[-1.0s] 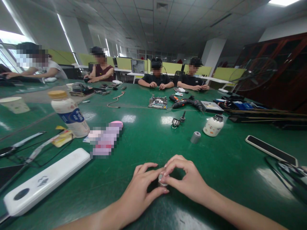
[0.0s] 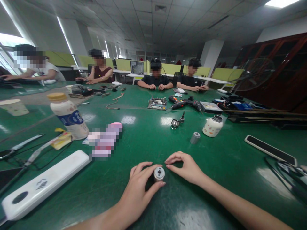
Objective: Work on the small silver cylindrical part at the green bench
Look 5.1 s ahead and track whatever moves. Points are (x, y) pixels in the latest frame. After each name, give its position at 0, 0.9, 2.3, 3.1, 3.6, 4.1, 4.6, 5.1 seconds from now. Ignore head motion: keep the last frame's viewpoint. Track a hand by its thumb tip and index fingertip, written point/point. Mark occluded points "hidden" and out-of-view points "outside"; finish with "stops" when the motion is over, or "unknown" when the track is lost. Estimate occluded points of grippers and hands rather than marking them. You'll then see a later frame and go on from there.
small silver cylindrical motor: (159, 174) (162, 178) (159, 175) (163, 180) (163, 180) (160, 176) (162, 179) (163, 179)
left hand: (160, 183)/(162, 169) (164, 189)/(168, 174) (160, 183)/(162, 167) (165, 192)/(169, 173) (165, 191)/(168, 170) (160, 184)/(162, 169) (164, 190)/(168, 174) (165, 191)/(168, 173)
right hand: (167, 166)/(167, 162) (165, 171)/(168, 171) (166, 166)/(166, 164) (164, 176)/(166, 168) (166, 168)/(168, 165) (168, 165)/(168, 163) (163, 176)/(164, 176) (167, 170)/(169, 164)

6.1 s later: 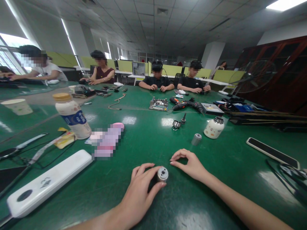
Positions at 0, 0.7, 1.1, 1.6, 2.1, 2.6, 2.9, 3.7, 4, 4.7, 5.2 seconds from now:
left hand: (161, 182)/(164, 170) (165, 187)/(167, 173) (166, 189)/(168, 174) (160, 181)/(163, 169) (161, 182)/(164, 168) (166, 190)/(170, 178) (166, 190)/(170, 176) (166, 190)/(170, 171) (166, 190)/(169, 175) (161, 183)/(164, 169) (164, 188)/(168, 172)
right hand: (171, 163)/(172, 160) (164, 177)/(165, 174) (164, 177)/(168, 172) (172, 161)/(173, 158) (170, 163)/(171, 162) (166, 177)/(166, 178) (168, 174)/(168, 178) (170, 173)/(169, 169) (166, 177)/(166, 174) (169, 164)/(170, 162) (165, 176)/(168, 172)

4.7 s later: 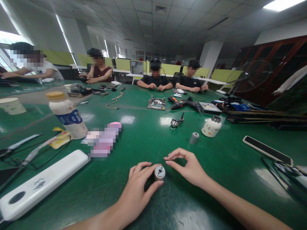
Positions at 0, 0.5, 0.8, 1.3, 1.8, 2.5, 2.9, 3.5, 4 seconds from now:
right hand: (166, 163)/(168, 161) (162, 175)/(165, 171) (163, 173)/(165, 172) (168, 165)/(169, 164) (162, 176)/(160, 179) (163, 176)/(159, 177) (164, 181)/(159, 170) (170, 163)/(171, 160) (162, 170)/(163, 169)

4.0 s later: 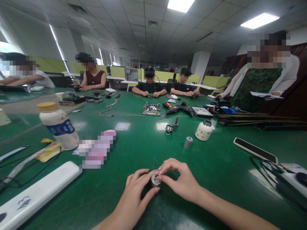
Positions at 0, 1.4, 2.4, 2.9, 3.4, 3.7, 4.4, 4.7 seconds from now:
right hand: (158, 177)/(159, 176) (167, 172)/(167, 168) (157, 179)/(159, 169) (160, 174)/(162, 164) (165, 165)/(167, 165) (166, 170)/(165, 167) (157, 176)/(159, 175) (156, 178)/(158, 178)

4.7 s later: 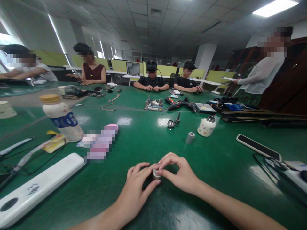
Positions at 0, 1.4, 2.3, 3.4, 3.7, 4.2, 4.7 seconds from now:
right hand: (158, 171)/(159, 170) (168, 168)/(167, 162) (159, 169)/(160, 162) (158, 168)/(159, 166) (159, 170)/(157, 169) (159, 171)/(158, 162) (168, 161)/(168, 158)

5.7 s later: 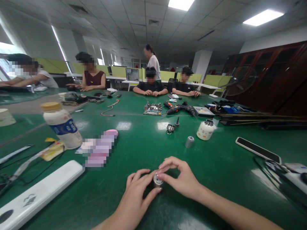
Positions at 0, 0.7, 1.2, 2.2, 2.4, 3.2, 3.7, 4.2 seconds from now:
right hand: (159, 175)/(160, 168) (164, 165)/(168, 162) (158, 176)/(163, 173) (166, 166)/(169, 167) (160, 172)/(163, 174) (159, 177)/(159, 178) (168, 171)/(170, 169) (162, 169)/(168, 171)

